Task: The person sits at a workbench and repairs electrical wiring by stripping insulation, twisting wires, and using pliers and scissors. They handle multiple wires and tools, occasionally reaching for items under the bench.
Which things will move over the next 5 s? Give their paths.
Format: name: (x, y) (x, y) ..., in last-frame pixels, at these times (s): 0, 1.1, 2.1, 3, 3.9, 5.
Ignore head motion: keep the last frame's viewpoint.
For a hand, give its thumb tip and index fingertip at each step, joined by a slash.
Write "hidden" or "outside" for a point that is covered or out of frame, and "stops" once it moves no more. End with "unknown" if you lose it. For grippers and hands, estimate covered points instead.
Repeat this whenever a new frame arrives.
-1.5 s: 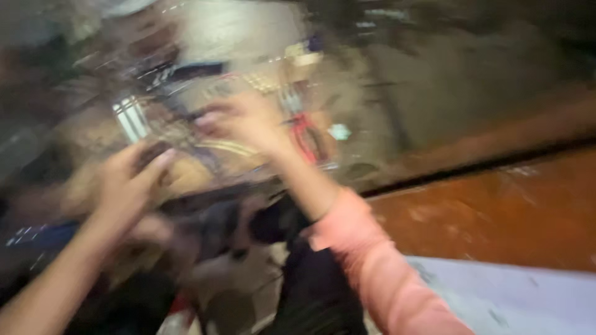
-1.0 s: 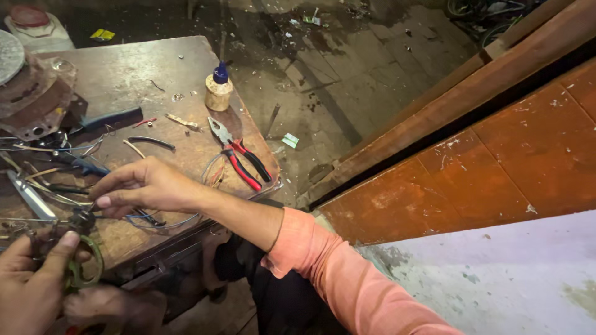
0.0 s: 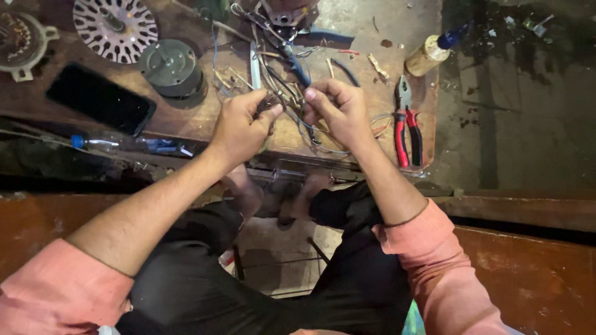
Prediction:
bunch of long metal bolts: (267, 104) (253, 95) (261, 99) (265, 104) (269, 108) (268, 111)
left hand: (277, 107)/(274, 110) (266, 97)/(265, 105) (277, 103)/(273, 112) (276, 108)/(266, 114) (279, 110)/(273, 109) (280, 114)/(273, 116)
right hand: (310, 93)/(307, 97) (361, 72)/(360, 72) (329, 87)/(324, 80) (311, 94)/(305, 88) (317, 95)/(310, 100) (315, 109)/(309, 103)

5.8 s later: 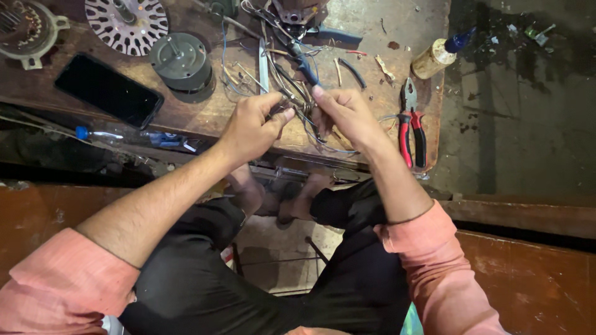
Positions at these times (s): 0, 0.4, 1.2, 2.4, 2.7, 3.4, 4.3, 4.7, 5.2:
bunch of long metal bolts: (278, 108) (227, 53) (135, 82) (263, 108) (274, 99) (326, 82) (299, 97) stops
left hand: (291, 112)/(283, 116) (241, 54)/(245, 50) (157, 97)/(132, 62) (292, 110)/(288, 116) (303, 99)/(301, 105) (346, 89)/(342, 90) (319, 99)/(315, 94) (321, 96)/(318, 93) (319, 98)/(313, 99)
right hand: (317, 88)/(316, 118) (368, 67)/(372, 63) (244, 46)/(247, 48) (391, 67)/(394, 57) (398, 80)/(393, 68) (377, 67)/(372, 64) (349, 77)/(337, 93) (347, 83)/(341, 93) (352, 82)/(342, 91)

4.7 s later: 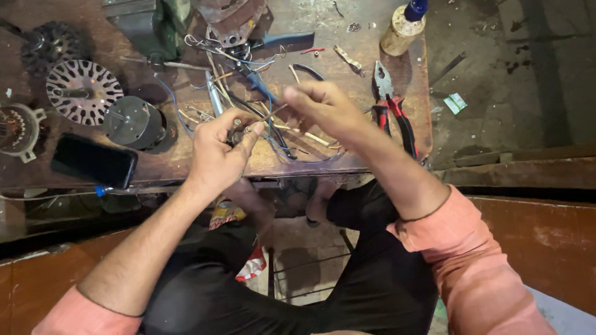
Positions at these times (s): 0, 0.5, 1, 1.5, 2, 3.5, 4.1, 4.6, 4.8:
bunch of long metal bolts: (238, 132) (238, 132) (234, 133) (237, 133) (238, 130) (228, 124) (231, 128) stops
right hand: (289, 99)/(289, 109) (287, 102)/(284, 111) (284, 104)/(284, 114) (284, 106)/(285, 114) (284, 104)/(290, 116) (288, 90)/(288, 85) (286, 94)/(280, 91) (285, 94)/(283, 104) (284, 97)/(281, 102)

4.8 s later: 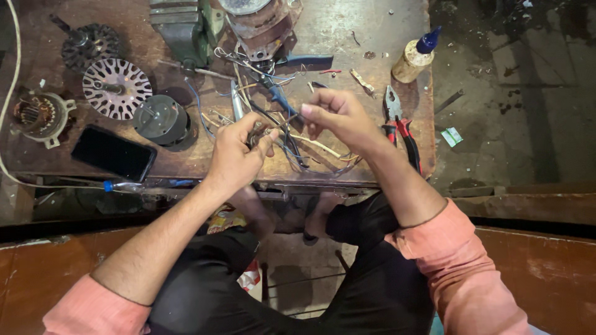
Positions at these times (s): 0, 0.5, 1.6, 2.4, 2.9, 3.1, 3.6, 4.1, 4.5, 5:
bunch of long metal bolts: (256, 135) (258, 136) (250, 124) (265, 124) (268, 123) (269, 123) (261, 119) (254, 135) (268, 140) (270, 132)
left hand: (275, 133)/(272, 130) (280, 134)/(275, 133) (262, 123)/(252, 124) (260, 135)/(253, 123) (256, 135)/(253, 119) (257, 137)/(253, 121) (271, 124)/(259, 117) (245, 100)/(273, 123) (280, 142)/(281, 132) (280, 158)/(268, 119)
right hand: (306, 110)/(301, 114) (304, 109)/(300, 115) (327, 75)/(330, 71) (280, 123)/(280, 118) (281, 127)/(281, 120) (279, 126)/(279, 121) (300, 96)/(299, 91) (291, 110)/(289, 114) (277, 128)/(273, 105) (272, 144)/(259, 121)

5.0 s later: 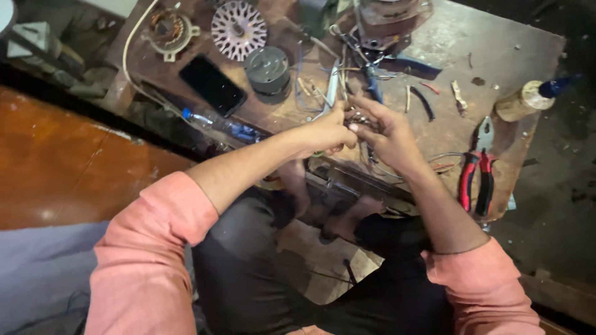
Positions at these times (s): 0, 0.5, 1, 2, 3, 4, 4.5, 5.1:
bunch of long metal bolts: (354, 117) (334, 118) (299, 117) (282, 99) (284, 91) (286, 98) hidden hidden
left hand: (353, 144)/(354, 106) (340, 143)/(334, 113) (289, 76)/(298, 96) (281, 74)/(255, 42) (269, 58)/(255, 53) (265, 69)/(256, 60) unknown
right hand: (353, 129)/(349, 103) (344, 123)/(341, 117) (309, 117)/(305, 110) (293, 102)/(290, 93) (276, 95)/(281, 83) (279, 98)/(284, 92) unknown

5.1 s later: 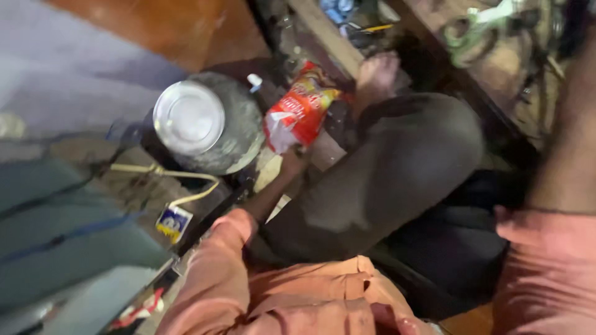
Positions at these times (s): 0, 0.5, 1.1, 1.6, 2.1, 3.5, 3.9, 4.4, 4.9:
dark grey cylindrical motor: hidden hidden outside outside outside (336, 65) (328, 64) (323, 73) hidden
red printed plastic bag: (300, 112) (300, 112) (300, 112) (303, 94) (308, 83) (318, 92) (310, 75) (323, 82) (293, 82)
left hand: (313, 139)/(310, 135) (291, 142)/(282, 128) (302, 120)/(290, 93) (316, 71)/(293, 61) (328, 74)/(333, 48) (318, 80)/(321, 62) (311, 67)/(307, 37) (310, 74)/(315, 37) (260, 51)/(265, 43)
right hand: (567, 27)/(569, 26) (549, 80)/(567, 62) outside outside (401, 35)/outside (326, 91)/(347, 42) (323, 95)/(336, 46) (310, 90)/(309, 55) (403, 96)/(402, 77)

